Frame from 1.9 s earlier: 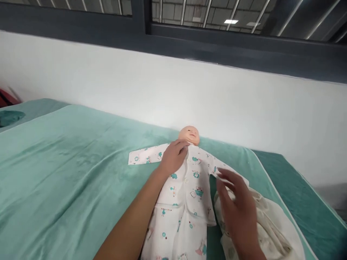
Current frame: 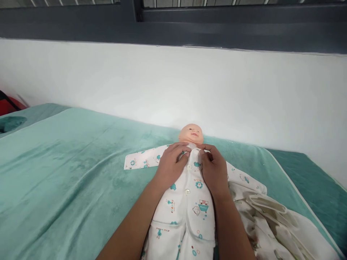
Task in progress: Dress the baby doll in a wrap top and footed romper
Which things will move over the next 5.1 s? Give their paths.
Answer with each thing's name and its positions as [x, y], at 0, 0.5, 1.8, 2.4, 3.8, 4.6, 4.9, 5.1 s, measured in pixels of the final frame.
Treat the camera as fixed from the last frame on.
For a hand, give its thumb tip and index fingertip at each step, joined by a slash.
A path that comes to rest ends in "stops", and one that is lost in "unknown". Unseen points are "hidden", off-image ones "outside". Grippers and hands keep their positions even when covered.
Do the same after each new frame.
white printed baby top: [187, 184] [186, 184] [184, 186] [184, 187] [182, 188] stops
left hand: [187, 153]/[194, 152] [186, 166]/[187, 167] [184, 164]/[189, 164] [187, 169]/[191, 163] [178, 188]/[179, 186] [180, 187]/[183, 189] [181, 188]/[183, 191] [182, 190]/[180, 190]
right hand: [202, 150]/[198, 148] [197, 153]/[193, 153] [190, 167]/[190, 162] [193, 164]/[191, 165] [188, 168]/[184, 171] [184, 166]/[182, 173] [185, 166]/[182, 168] [184, 166]/[180, 167]

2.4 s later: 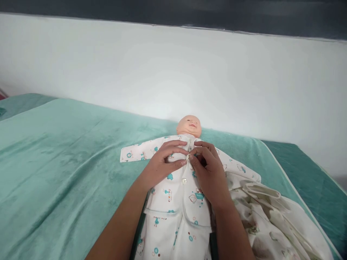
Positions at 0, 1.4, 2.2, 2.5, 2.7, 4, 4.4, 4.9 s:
white printed baby top: [183, 178] [180, 179] [179, 179] [179, 179] [180, 179] [149, 162] [151, 185] [151, 173]
left hand: [186, 160]/[190, 154] [177, 178]/[178, 177] [179, 178]/[182, 180] [181, 179]/[182, 181] [181, 180]/[179, 180] [129, 147]/[133, 140] [161, 145]/[169, 138] [150, 141]/[158, 136]
right hand: [193, 155]/[190, 156] [187, 159]/[183, 162] [184, 157]/[181, 164] [184, 157]/[181, 159] [183, 157]/[179, 158] [237, 166]/[235, 168] [208, 150]/[200, 141] [220, 148]/[213, 140]

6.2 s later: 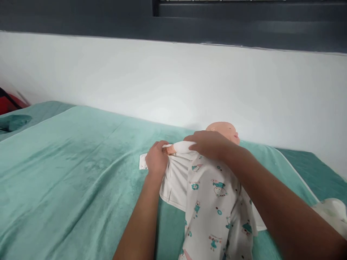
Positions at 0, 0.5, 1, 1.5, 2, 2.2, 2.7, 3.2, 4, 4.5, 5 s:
baby doll: [216, 184] [209, 185] [205, 184] [205, 185] [196, 178] [187, 171] [184, 170] [190, 174] [194, 172] stops
white printed baby top: [176, 179] [171, 182] [242, 201] [241, 202] [239, 197] [235, 192] [234, 195] stops
white printed baby pants: [217, 211] [217, 211] [217, 211] [217, 211] [217, 211] [217, 211] [217, 211] [217, 211] [206, 226] [203, 256] outside
left hand: [161, 150]/[168, 144] [165, 151]/[171, 144] [162, 154]/[167, 142] [236, 168]/[231, 168] [234, 165]/[233, 161] [221, 154]/[225, 151] [220, 152]/[224, 149] [224, 159]/[225, 156] [212, 155]/[204, 159] [192, 161]/[180, 176] [182, 203]/[174, 188]
right hand: [193, 146]/[191, 150] [183, 150]/[178, 149] [238, 165]/[229, 154] [242, 163]/[236, 156] [245, 163]/[238, 157] [247, 164]/[240, 157] [253, 163]/[259, 158] [262, 160]/[267, 158] [207, 170]/[209, 155] [214, 168]/[224, 180] [216, 215]/[222, 206]

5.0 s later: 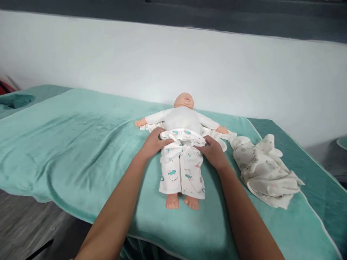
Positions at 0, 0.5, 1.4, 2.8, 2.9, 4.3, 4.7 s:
white printed baby pants: [182, 163] [181, 171] [179, 177] [181, 197] [181, 203] hidden [188, 258]
left hand: [173, 140]/[167, 135] [167, 147]/[165, 143] [171, 200]/[165, 154] [172, 208]/[170, 189] [170, 211]/[168, 190] unknown
right hand: [195, 146]/[201, 143] [197, 152]/[200, 151] [184, 207]/[196, 172] [185, 215]/[193, 213] [184, 225]/[191, 221] unknown

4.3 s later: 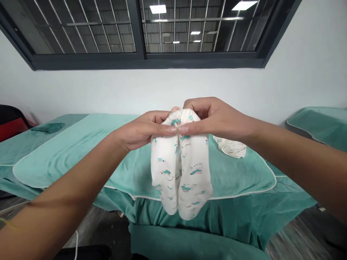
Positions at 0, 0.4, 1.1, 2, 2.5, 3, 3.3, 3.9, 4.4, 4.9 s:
baby doll: [176, 109] [176, 109] [176, 109] [176, 118] [148, 114] [137, 118] [138, 121] stops
white printed baby top: [198, 131] [198, 131] [198, 131] [198, 131] [198, 131] [198, 131] [198, 131] [186, 131] [182, 119] [177, 131]
white printed baby pants: [181, 162] [189, 159] [163, 154] [156, 158] [156, 158] [156, 158] [156, 158] [164, 154] [183, 146] [178, 157]
left hand: [178, 128]/[174, 128] [167, 133]/[157, 138] [161, 146]/[160, 146] [178, 121]/[178, 123] [144, 112]/[146, 119] [132, 117]/[134, 123] [135, 118]/[132, 119] [172, 128]/[177, 128] [174, 116]/[176, 111] [174, 145]/[169, 131]
right hand: [177, 131]/[189, 126] [208, 139]/[208, 140] [176, 118]/[177, 121] [177, 110]/[178, 112] [151, 104]/[153, 106] [143, 108]/[144, 105] [158, 112]/[162, 117] [182, 121]/[182, 123] [184, 126]/[181, 130] [179, 137]/[170, 139]

